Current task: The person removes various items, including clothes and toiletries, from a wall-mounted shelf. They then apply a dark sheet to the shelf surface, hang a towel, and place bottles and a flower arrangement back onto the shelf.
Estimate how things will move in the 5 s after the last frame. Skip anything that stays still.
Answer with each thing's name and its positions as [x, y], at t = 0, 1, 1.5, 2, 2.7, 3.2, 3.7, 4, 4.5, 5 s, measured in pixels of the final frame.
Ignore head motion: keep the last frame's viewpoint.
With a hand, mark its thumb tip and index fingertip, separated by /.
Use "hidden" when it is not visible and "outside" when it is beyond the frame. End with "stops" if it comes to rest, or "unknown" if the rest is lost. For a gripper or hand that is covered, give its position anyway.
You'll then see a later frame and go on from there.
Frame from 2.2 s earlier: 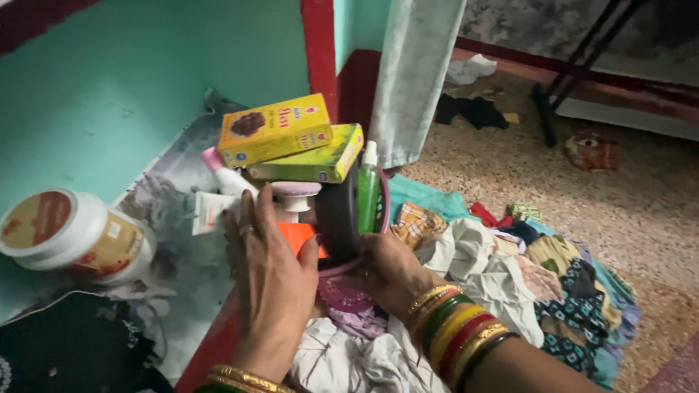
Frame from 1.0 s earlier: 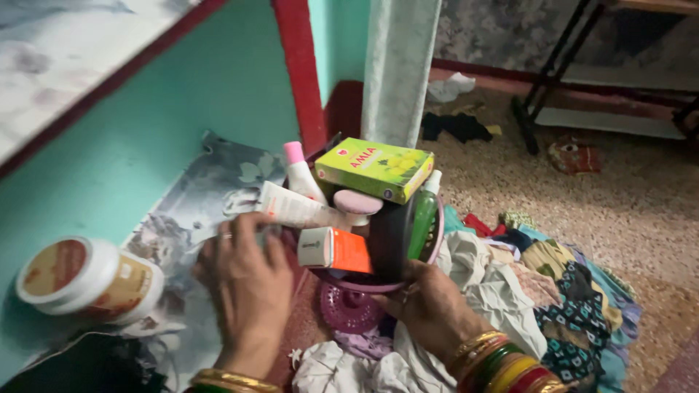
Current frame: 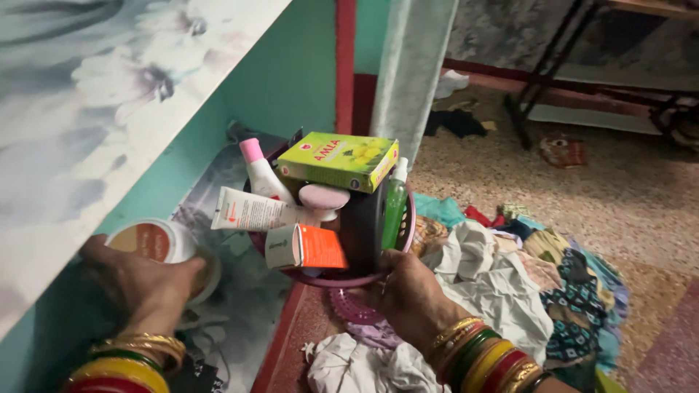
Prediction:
purple basket of toiletries: [331, 216] outside outside hidden outside outside outside hidden hidden hidden
white jar with orange label: [162, 257] [638, 224] outside outside outside outside outside outside stops
left hand: [199, 257]/[91, 241] [535, 242]/[482, 160] outside outside outside outside outside outside outside outside
right hand: [378, 255]/[357, 251] outside/[695, 321] outside outside outside outside outside outside outside outside

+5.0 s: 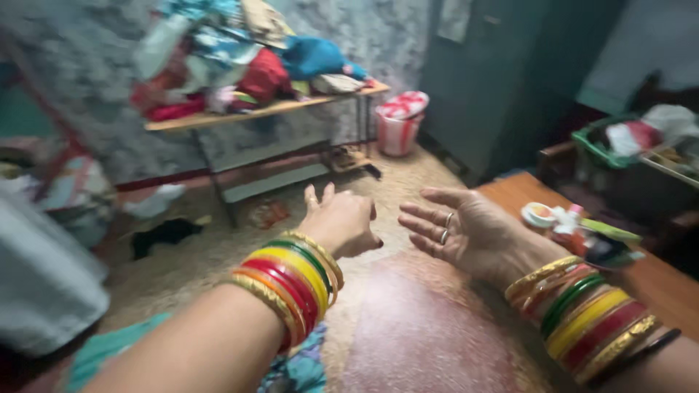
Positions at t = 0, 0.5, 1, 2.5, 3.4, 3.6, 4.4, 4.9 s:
black cloth with white motifs: hidden hidden hidden outside [19, 386] [44, 370] outside outside
left hand: [379, 246]/[368, 217] [131, 321]/[90, 275] outside outside outside outside outside outside
right hand: [432, 191]/[418, 198] [147, 220]/[139, 219] outside outside outside outside outside outside

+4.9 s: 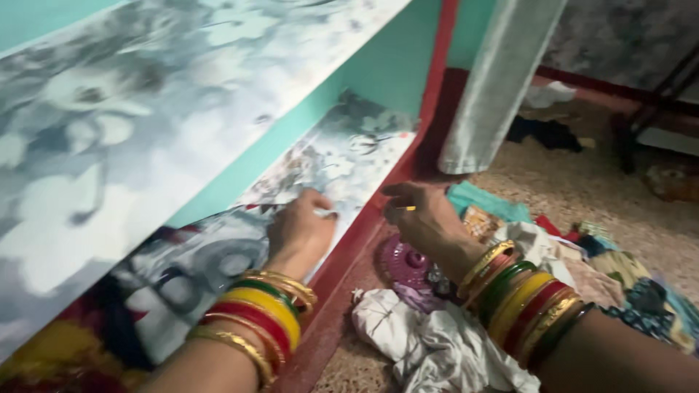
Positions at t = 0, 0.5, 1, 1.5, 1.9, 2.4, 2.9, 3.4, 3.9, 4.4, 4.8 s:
grey printed cloth with red leaves: [197, 267] [249, 264] [375, 240] hidden hidden hidden hidden hidden hidden hidden hidden
navy blue garment: [120, 317] [120, 317] [120, 317] [213, 301] [308, 281] [355, 295] [355, 295] [355, 295] hidden hidden hidden
small dark blue cloth: hidden hidden hidden hidden [223, 281] [224, 297] [326, 246] [376, 358] stops
brown flower-patterned cloth: [261, 375] [261, 375] [261, 375] [261, 375] [261, 375] [261, 375] [261, 381] [241, 341] hidden hidden hidden
mustard yellow garment: [49, 360] [49, 360] [49, 360] [49, 360] [49, 360] [49, 360] [49, 360] outside [312, 271] [446, 289] [537, 309]
bright pink cloth: hidden hidden hidden hidden [123, 342] [123, 342] [123, 342] [123, 342] [350, 203] [448, 171] [538, 226]
dark red dotted garment: hidden hidden hidden outside outside outside outside outside [231, 288] [402, 296] [496, 311]
left hand: [330, 220]/[325, 210] [213, 264]/[178, 254] [297, 228]/[288, 219] [212, 285]/[179, 272] [321, 271]/[329, 247] [219, 328]/[225, 306] [267, 285]/[265, 272] [170, 348]/[141, 365] [314, 236]/[294, 223] [425, 202]/[413, 183] [517, 146]/[540, 130]
right hand: [389, 212]/[385, 191] [294, 271]/[294, 248] [392, 223]/[411, 201] [325, 269]/[325, 253] [331, 249]/[338, 255] [357, 262]/[371, 245] [275, 295]/[275, 291] [274, 299]/[271, 295] [347, 227]/[359, 231] [485, 161]/[489, 165] [584, 156]/[588, 158]

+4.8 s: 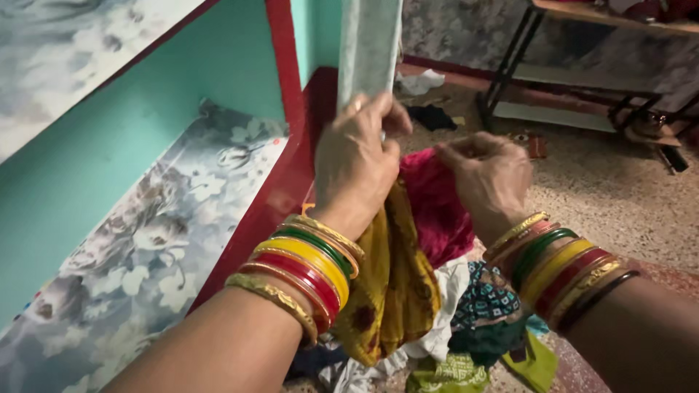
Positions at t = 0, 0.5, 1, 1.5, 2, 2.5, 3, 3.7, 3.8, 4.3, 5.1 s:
mustard yellow garment: [388, 284] [453, 285] hidden hidden hidden hidden hidden hidden hidden hidden hidden
bright pink cloth: [437, 207] [462, 175] [480, 227] [427, 286] [427, 286] [427, 286] [427, 286] hidden hidden hidden hidden
dark red dotted garment: [364, 291] [464, 292] [464, 292] [464, 292] [464, 292] hidden hidden hidden hidden hidden hidden
left hand: [387, 137]/[400, 122] [459, 14]/[474, 14] outside [513, 81]/[517, 85] [466, 187]/[465, 172] [589, 115]/[583, 107] outside outside outside outside outside
right hand: [450, 142]/[456, 144] [563, 69]/[570, 76] outside [555, 110]/[551, 107] [547, 160]/[533, 156] [687, 125]/[676, 104] outside outside outside outside outside

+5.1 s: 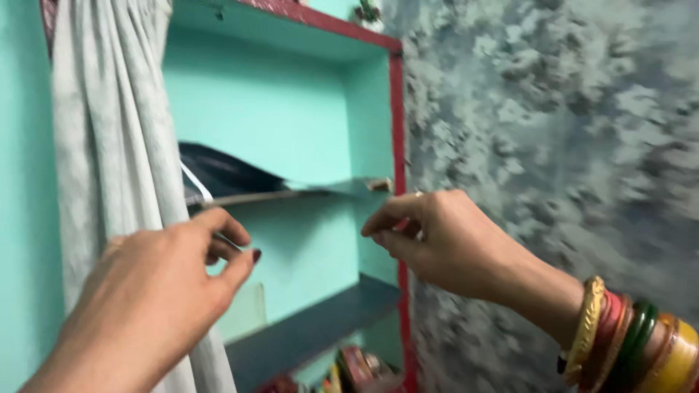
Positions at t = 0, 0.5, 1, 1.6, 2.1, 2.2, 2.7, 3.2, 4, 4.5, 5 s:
dark patterned liner sheet: [246, 178] [246, 178] [260, 171] [278, 157] [334, 163] [341, 160] [340, 167] [381, 151] [366, 138] [380, 174] [397, 166]
blue picture with cream border: hidden [302, 207] [302, 207] [302, 207] [302, 207] [302, 207] [302, 207] [302, 207] [302, 207] [269, 213] [273, 144]
left hand: [245, 256]/[229, 249] [227, 185]/[222, 179] [187, 181]/[193, 140] [201, 169]/[175, 134] [257, 166]/[237, 158] [260, 158]/[245, 157] [350, 151]/[345, 132] [344, 148]/[284, 114] [330, 128]/[329, 117] [285, 224]/[282, 214] [240, 172]/[244, 165]
right hand: [385, 238]/[374, 231] [316, 176]/[313, 175] [279, 199]/[284, 176] [380, 147]/[381, 142] [477, 127]/[484, 125] [476, 134]/[486, 128] [363, 168]/[363, 157] [438, 133]/[432, 133] [421, 140]/[428, 141] [413, 147]/[423, 144] [443, 141]/[451, 130]

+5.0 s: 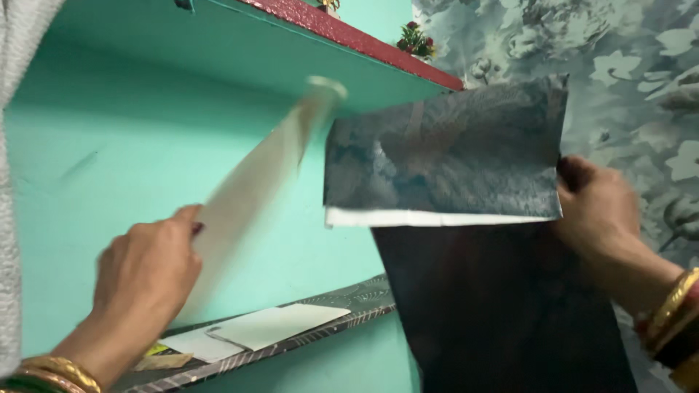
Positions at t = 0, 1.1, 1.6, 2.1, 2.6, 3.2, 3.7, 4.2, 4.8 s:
dark patterned liner sheet: [481, 235] [493, 276] [426, 247] [383, 263] [379, 270] [401, 284] [416, 279] [419, 276] [401, 221]
blue picture with cream border: [251, 202] [433, 137] [254, 220] [160, 336] [152, 339] [153, 348] stops
white paper sheet: [278, 324] [278, 324] [278, 324] [278, 324] [278, 324] [315, 299] [337, 305] stops
left hand: [190, 256]/[203, 240] [442, 196]/[448, 179] [288, 249]/[288, 241] [176, 372]/[186, 347] outside/[186, 317] [332, 327]/[310, 334] [321, 311]/[328, 306] [347, 214]/[366, 153] [250, 110]/[254, 119]
right hand: [550, 184]/[560, 167] [502, 157]/[502, 140] [460, 166]/[461, 149] [401, 176]/[403, 158] [398, 182]/[400, 164] [424, 180]/[422, 159] [429, 176]/[426, 160] [404, 182]/[400, 173] [440, 210]/[433, 183]

